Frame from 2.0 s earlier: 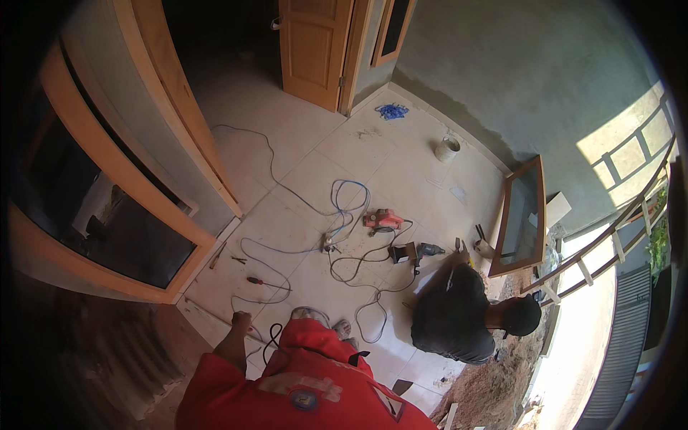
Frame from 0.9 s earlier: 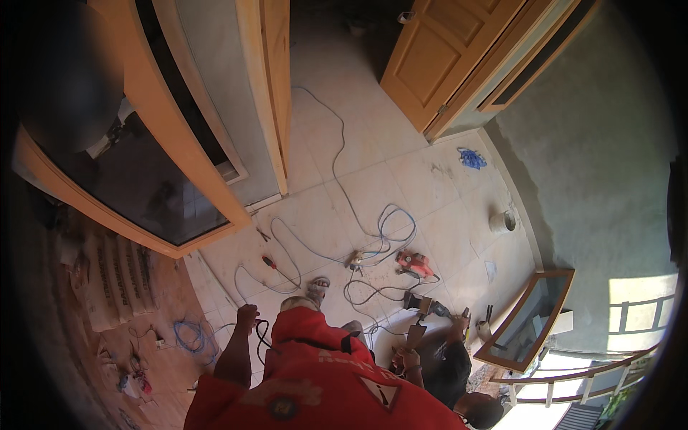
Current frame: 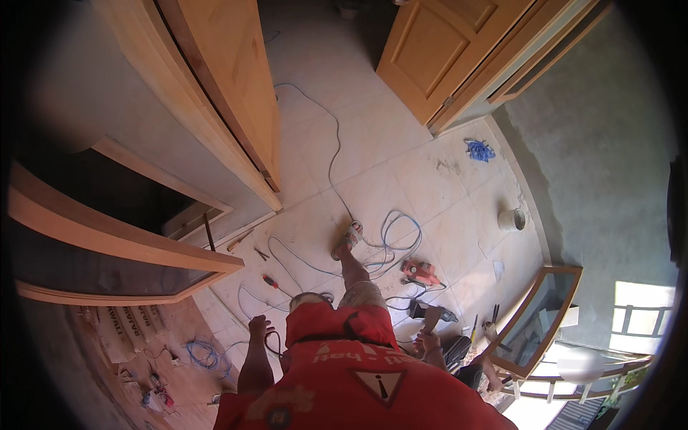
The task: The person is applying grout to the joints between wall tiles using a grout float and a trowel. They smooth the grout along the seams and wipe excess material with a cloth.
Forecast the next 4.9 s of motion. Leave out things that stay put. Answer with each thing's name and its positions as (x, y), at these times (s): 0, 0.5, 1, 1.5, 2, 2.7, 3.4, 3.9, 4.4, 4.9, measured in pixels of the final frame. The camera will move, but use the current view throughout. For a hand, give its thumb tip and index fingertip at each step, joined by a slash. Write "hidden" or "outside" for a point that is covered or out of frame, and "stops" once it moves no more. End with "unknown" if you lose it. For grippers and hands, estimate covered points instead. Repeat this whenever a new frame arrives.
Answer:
narrow putty knife: (431, 320) (461, 265) (448, 251) (453, 236) (479, 266) (482, 267) (497, 235) (543, 281) (511, 247) (509, 266)
left hand: (263, 315)/(265, 315) (284, 211)/(285, 213) (289, 190)/(288, 194) (356, 87)/(353, 92) (413, 125)/(407, 129) (473, 134)/(468, 136) (518, 155)/(512, 155) (532, 161)/(526, 160) (535, 161)/(530, 160) (538, 189)/(533, 188)
right hand: (418, 335)/(420, 330) (447, 278)/(448, 275) (434, 257)/(434, 258) (438, 236)/(439, 239) (470, 261)/(467, 264) (477, 251)/(473, 256) (497, 238)/(496, 240) (539, 271)/(538, 271) (512, 236)/(508, 236) (511, 262)/(506, 261)

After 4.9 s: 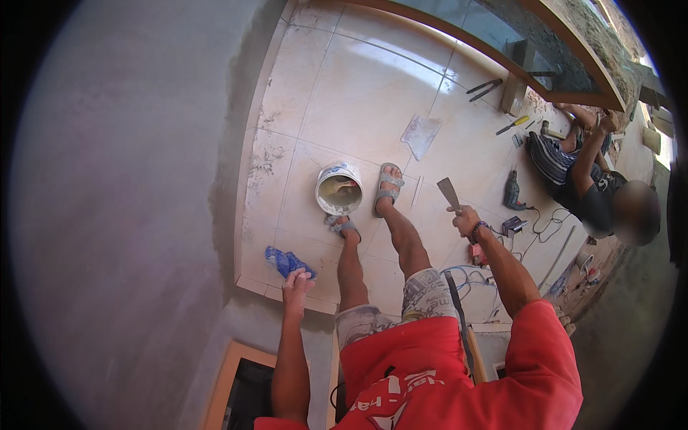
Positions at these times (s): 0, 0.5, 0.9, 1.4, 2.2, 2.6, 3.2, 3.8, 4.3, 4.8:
white plastic bucket: (339, 188) (339, 188) (339, 188) (339, 187) (341, 184) (342, 183) (340, 188) (305, 199) (281, 206) (303, 209)
narrow putty knife: (449, 195) (430, 122) (419, 122) (421, 122) (439, 132) (438, 129) (463, 196) (435, 325) (383, 361) hidden
wide flat plastic scraper: (420, 137) (420, 137) (420, 137) (411, 144) (419, 152) (415, 150) (435, 200) (408, 332) (372, 353) (349, 366)
left hand: (301, 274)/(303, 270) (307, 225)/(309, 227) (309, 190)/(316, 192) (312, 174)/(315, 179) (327, 207)/(326, 214) (328, 209)/(328, 214) (332, 212)/(326, 218) (284, 192)/(284, 197) (297, 175)/(295, 181) (296, 177)/(294, 184)
right hand: (457, 222)/(449, 211) (427, 138)/(425, 116) (425, 138)/(424, 114) (421, 139)/(426, 118) (436, 144)/(438, 133) (431, 144)/(434, 135) (454, 211)/(458, 211) (418, 337)/(419, 335) (373, 359)/(375, 355) (352, 370)/(353, 367)

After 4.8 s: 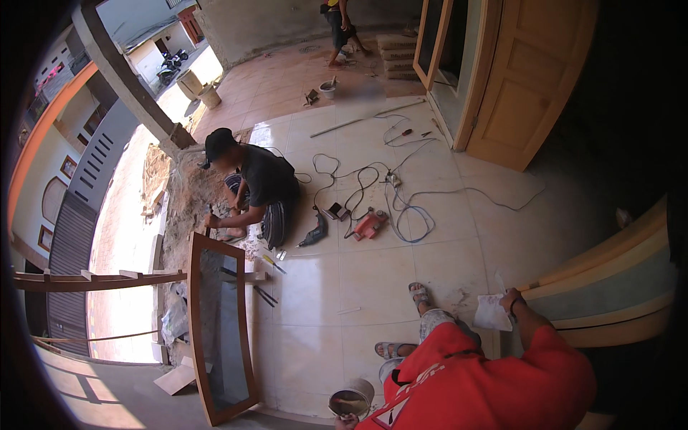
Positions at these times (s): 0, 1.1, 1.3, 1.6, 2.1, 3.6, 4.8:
white plastic bucket: (351, 400) (358, 337) (352, 312) (348, 270) (358, 219) (306, 128) (281, 130)
narrow putty knife: hidden (493, 212) (501, 217) (504, 213) (499, 156) (377, 69) (343, 60)
wide flat plastic scraper: (492, 313) (484, 235) (491, 239) (490, 234) (494, 173) (375, 79) (340, 69)
left hand: (337, 404)/(344, 404) (338, 347)/(348, 346) (337, 325)/(347, 325) (331, 282)/(337, 281) (333, 226)/(343, 226) (297, 131)/(301, 127) (274, 129)/(276, 124)
right hand: (502, 303)/(505, 297) (496, 226)/(496, 224) (501, 229)/(502, 228) (502, 224)/(502, 225) (497, 164)/(499, 167) (379, 71)/(381, 73) (343, 62)/(346, 63)

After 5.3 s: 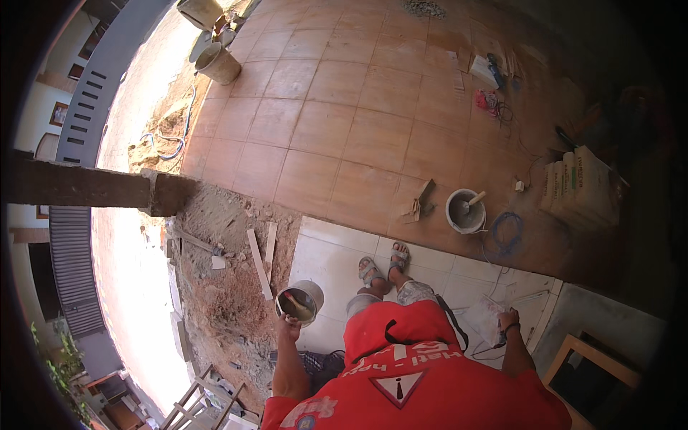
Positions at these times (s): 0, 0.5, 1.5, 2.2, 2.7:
white plastic bucket: (300, 302) (302, 235) (348, 176) (363, 165) (359, 167)
narrow putty knife: (492, 305) (476, 343) (450, 299) (452, 289) (397, 238)
wide flat plastic scraper: (484, 321) (456, 350) (423, 297) (422, 270) (422, 270)
left hand: (282, 312)/(287, 315) (281, 243)/(286, 244) (337, 165)/(340, 168) (351, 148)/(353, 154) (344, 154)/(341, 154)
right hand: (502, 313)/(504, 310) (471, 352)/(474, 350) (437, 306)/(439, 308) (439, 288)/(441, 289) (409, 244)/(402, 237)

